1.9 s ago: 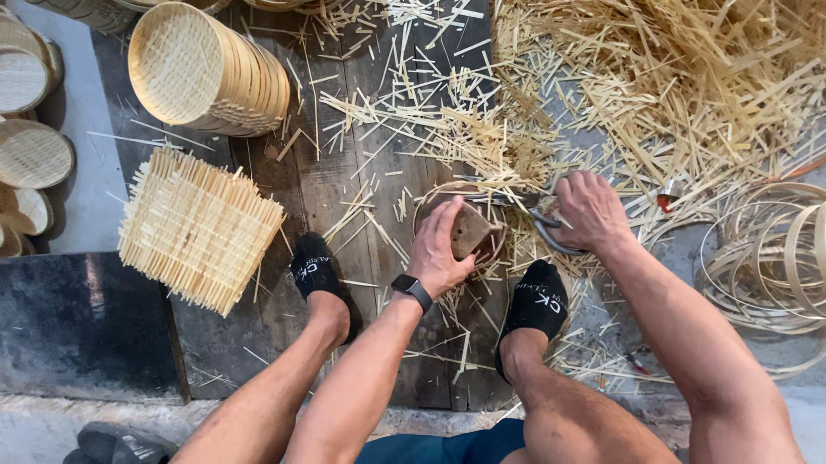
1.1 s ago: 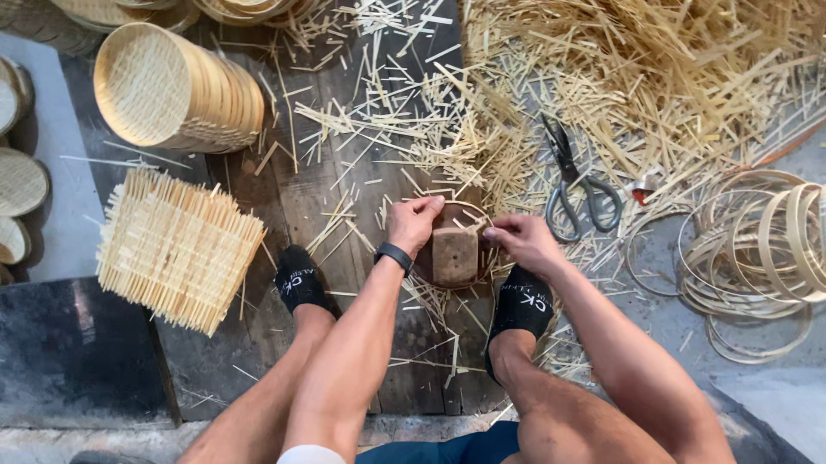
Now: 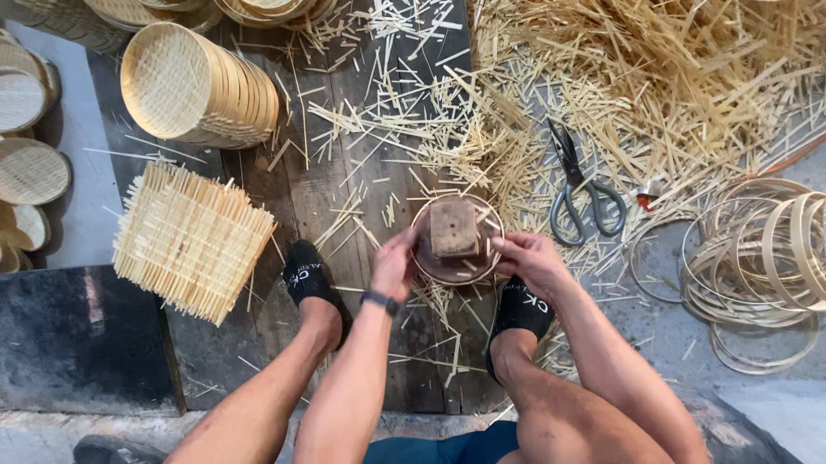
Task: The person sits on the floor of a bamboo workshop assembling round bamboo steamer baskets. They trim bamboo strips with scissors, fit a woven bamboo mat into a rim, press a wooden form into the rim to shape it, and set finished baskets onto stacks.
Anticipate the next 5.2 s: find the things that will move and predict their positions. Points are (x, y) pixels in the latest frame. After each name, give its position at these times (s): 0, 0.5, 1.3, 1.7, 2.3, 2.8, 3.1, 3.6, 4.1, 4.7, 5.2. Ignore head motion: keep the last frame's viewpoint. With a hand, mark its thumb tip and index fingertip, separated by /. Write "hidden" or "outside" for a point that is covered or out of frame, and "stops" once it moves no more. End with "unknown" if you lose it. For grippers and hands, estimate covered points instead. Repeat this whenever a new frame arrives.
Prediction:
round wooden form with block handle: (456, 237) (453, 233) (509, 243) (503, 264) (504, 253) (500, 254) (465, 217) (438, 207) (438, 207) hidden hidden
round woven bamboo basket: (457, 240) (451, 235) (412, 222) (403, 205) (143, 50) (155, 65) stops
woven bamboo mat: hidden hidden hidden hidden hidden hidden hidden (187, 216) (152, 185) (425, 220) (426, 228)
left hand: (411, 235)/(419, 231) (433, 252)/(432, 246) (377, 187)/(390, 201) (444, 238)/(441, 221) (208, 96)/(206, 85) (224, 103)/(212, 76) (433, 200)/(436, 195) (250, 223)/(208, 194) (189, 208)/(186, 215) (401, 238)/(379, 215) (381, 234)/(376, 218)
right hand: (493, 246)/(489, 248) (496, 241)/(492, 248) (552, 232)/(508, 247) (542, 254)/(508, 269) (542, 241)/(504, 261) (537, 245)/(501, 259) (503, 211)/(474, 208) (503, 233)/(494, 235) (507, 228)/(495, 231) (483, 217)/(484, 208) (519, 224)/(530, 214)

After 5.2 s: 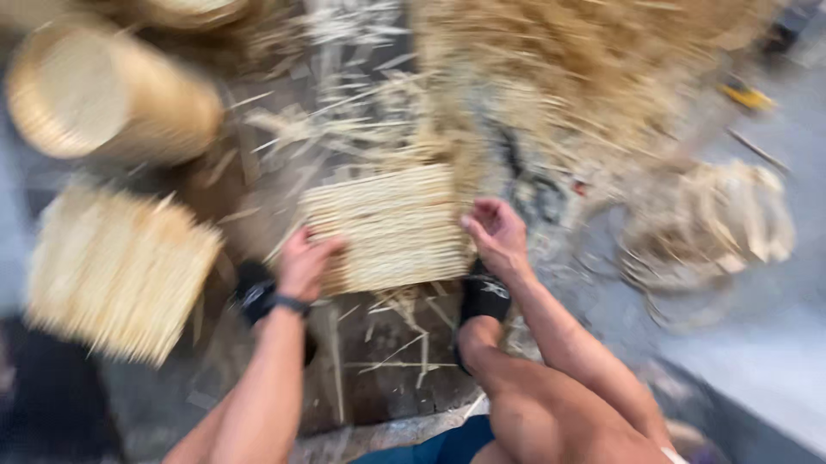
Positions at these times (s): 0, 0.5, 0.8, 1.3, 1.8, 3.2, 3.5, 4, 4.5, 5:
thin bamboo rim ring: hidden (751, 220) (735, 265) (477, 255) (475, 302) (409, 234) (390, 212) (394, 213) (388, 213) (395, 213)
left hand: (338, 242)/(331, 225) (277, 235)/(255, 227) (283, 219)/(258, 205) (419, 168)/(438, 174) (386, 159)/(429, 239) (343, 176)/(340, 207) (319, 178)/(327, 191) (352, 216)/(344, 213) (345, 209)/(338, 210) (349, 209)/(343, 210)
right hand: (470, 216)/(478, 207) (761, 236)/(766, 232) (695, 262)/(693, 260) (519, 324)/(522, 307) (444, 254)/(434, 244) (451, 151)/(466, 184) (445, 193)/(441, 184) (433, 197)/(439, 189) (431, 197)/(435, 191) (435, 202)/(440, 191)

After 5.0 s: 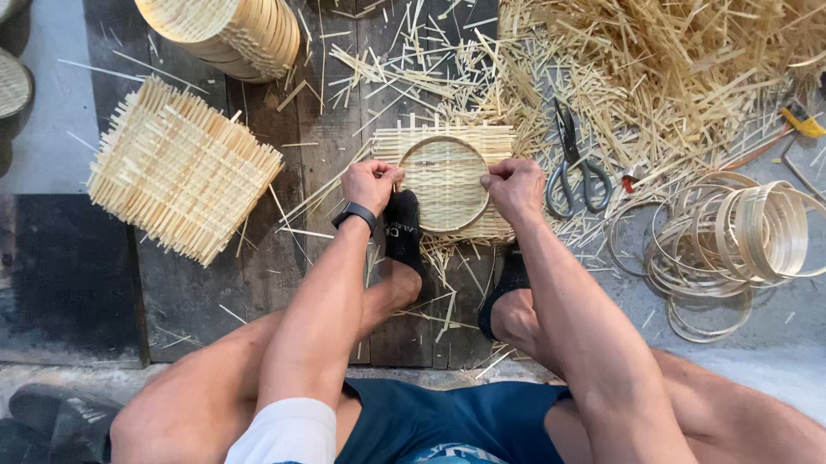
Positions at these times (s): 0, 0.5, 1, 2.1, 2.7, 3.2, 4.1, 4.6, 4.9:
large metal scissors: (573, 164) (573, 164) (573, 164) (573, 164) (573, 164) (567, 183) (528, 194) stops
round wooden form with block handle: hidden hidden hidden hidden (445, 186) (453, 179) (456, 180) (470, 199) (464, 199)
woven bamboo mat: (443, 180) (443, 180) (468, 190) (453, 203) (462, 191) (465, 168) (462, 167) (487, 190) (482, 190)
thin bamboo rim ring: (443, 184) (438, 193) (451, 202) (439, 206) (445, 186) (450, 180) (455, 180) (470, 199) (463, 198)
left hand: (400, 172)/(393, 172) (396, 177)/(389, 177) (436, 149)/(438, 146) (434, 152)/(428, 157) (445, 235)/(448, 223) (473, 202)/(451, 149) (476, 209)/(447, 151) (469, 231)/(477, 168) (452, 233)/(480, 174)
right hand: (485, 181)/(491, 171) (482, 184)/(487, 176) (416, 253)/(422, 198) (456, 146)/(455, 151) (590, 191)/(594, 191) (551, 218)/(549, 210) (520, 225)/(556, 208) (538, 212)/(550, 197) (523, 210)/(547, 194)

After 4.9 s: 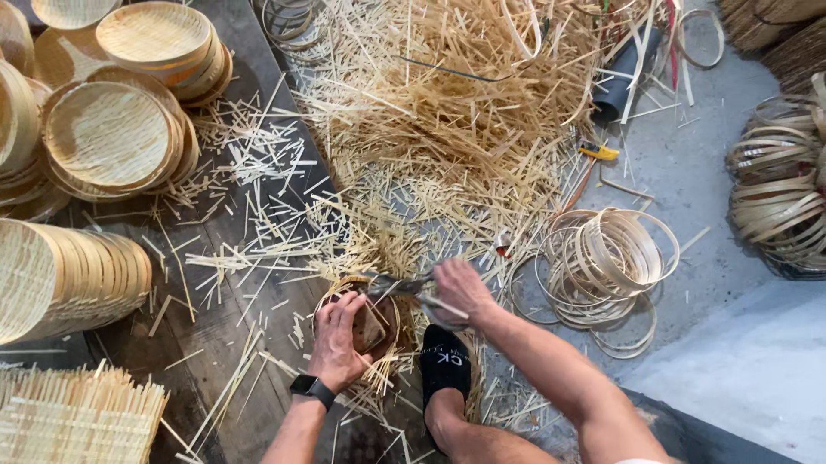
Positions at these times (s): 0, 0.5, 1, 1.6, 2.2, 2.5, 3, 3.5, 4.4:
large metal scissors: (416, 289) (412, 285) (412, 281) (396, 277) (409, 273) (401, 273) (404, 274) (404, 271) (440, 247)
round wooden form with block handle: (361, 321) (353, 321) (354, 320) (349, 310) (345, 306) (344, 306) (344, 306) (350, 311) (372, 325)
woven bamboo mat: (360, 321) (352, 321) (353, 322) (346, 309) (344, 303) (343, 305) (343, 306) (350, 310) (372, 324)
thin bamboo rim ring: (360, 321) (352, 321) (353, 322) (347, 309) (344, 303) (343, 305) (343, 306) (350, 310) (372, 321)
left hand: (366, 356)/(363, 295) (376, 336)/(337, 299) (356, 348)/(354, 296) (374, 326)/(319, 293) (370, 327)/(315, 285) (366, 321)/(310, 285) (355, 328)/(321, 284) (346, 342)/(353, 286) (346, 288)/(342, 286)
right hand: (424, 299)/(437, 276) (423, 294)/(436, 274) (433, 281)/(438, 269) (421, 282)/(424, 260) (434, 275)/(443, 261) (426, 270)/(431, 258) (426, 269)/(437, 261) (431, 283)/(444, 259) (394, 300)/(394, 294)

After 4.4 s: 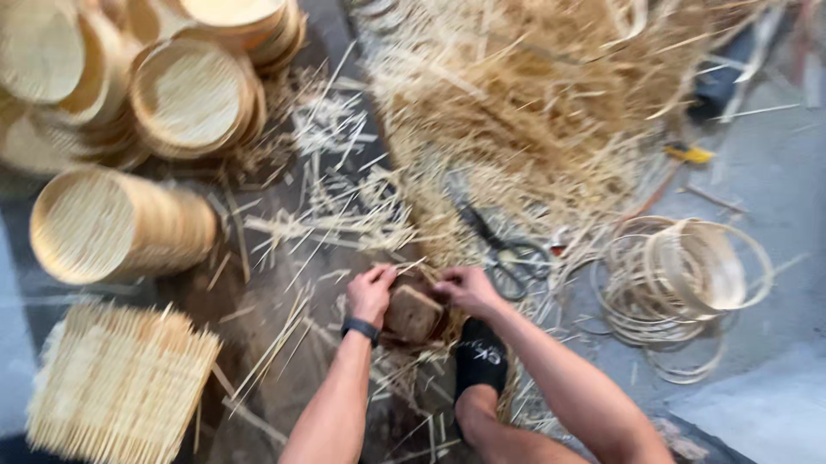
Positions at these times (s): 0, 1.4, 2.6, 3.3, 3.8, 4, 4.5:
round wooden form with block handle: (413, 311) (407, 291) (461, 288) (392, 290) (387, 283) stops
woven bamboo mat: (413, 309) (408, 291) (228, 91) (192, 50) stops
thin bamboo rim ring: (413, 307) (408, 291) (228, 91) (192, 50) stops
woven bamboo mat: (120, 384) (120, 384) (120, 384) (120, 384) (113, 356) (105, 360) (113, 346)
left hand: (391, 271)/(388, 268) (393, 319)/(395, 313) (234, 198)/(250, 196) (325, 289)/(307, 274) (202, 375)/(174, 358) (182, 375)/(170, 364) (201, 370)/(155, 355)
right hand: (438, 289)/(439, 283) (435, 306)/(433, 314) (488, 276)/(473, 286) (441, 278)/(443, 288) (458, 276)/(443, 289) (458, 276)/(444, 287) (457, 273)/(447, 281)

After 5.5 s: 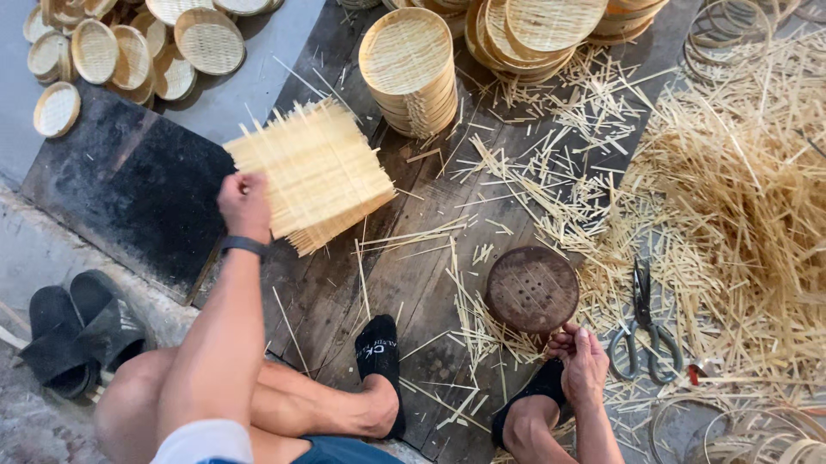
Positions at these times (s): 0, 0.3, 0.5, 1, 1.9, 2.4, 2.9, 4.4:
woven bamboo mat: (310, 168) (461, 245) (535, 296) (527, 307) (544, 304) stops
thin bamboo rim ring: hidden hidden hidden hidden outside outside (604, 426) (530, 298)
left hand: (267, 175)/(262, 177) (400, 220)/(397, 220) (483, 272)/(478, 265) (476, 292)/(463, 255) outside outside (612, 312)/(627, 307) (496, 272)/(496, 259)
right hand: (582, 330)/(565, 326) (616, 335)/(583, 324) (582, 321)/(574, 316) (554, 336)/(563, 326) outside outside (620, 349)/(628, 339) (576, 312)/(586, 308)

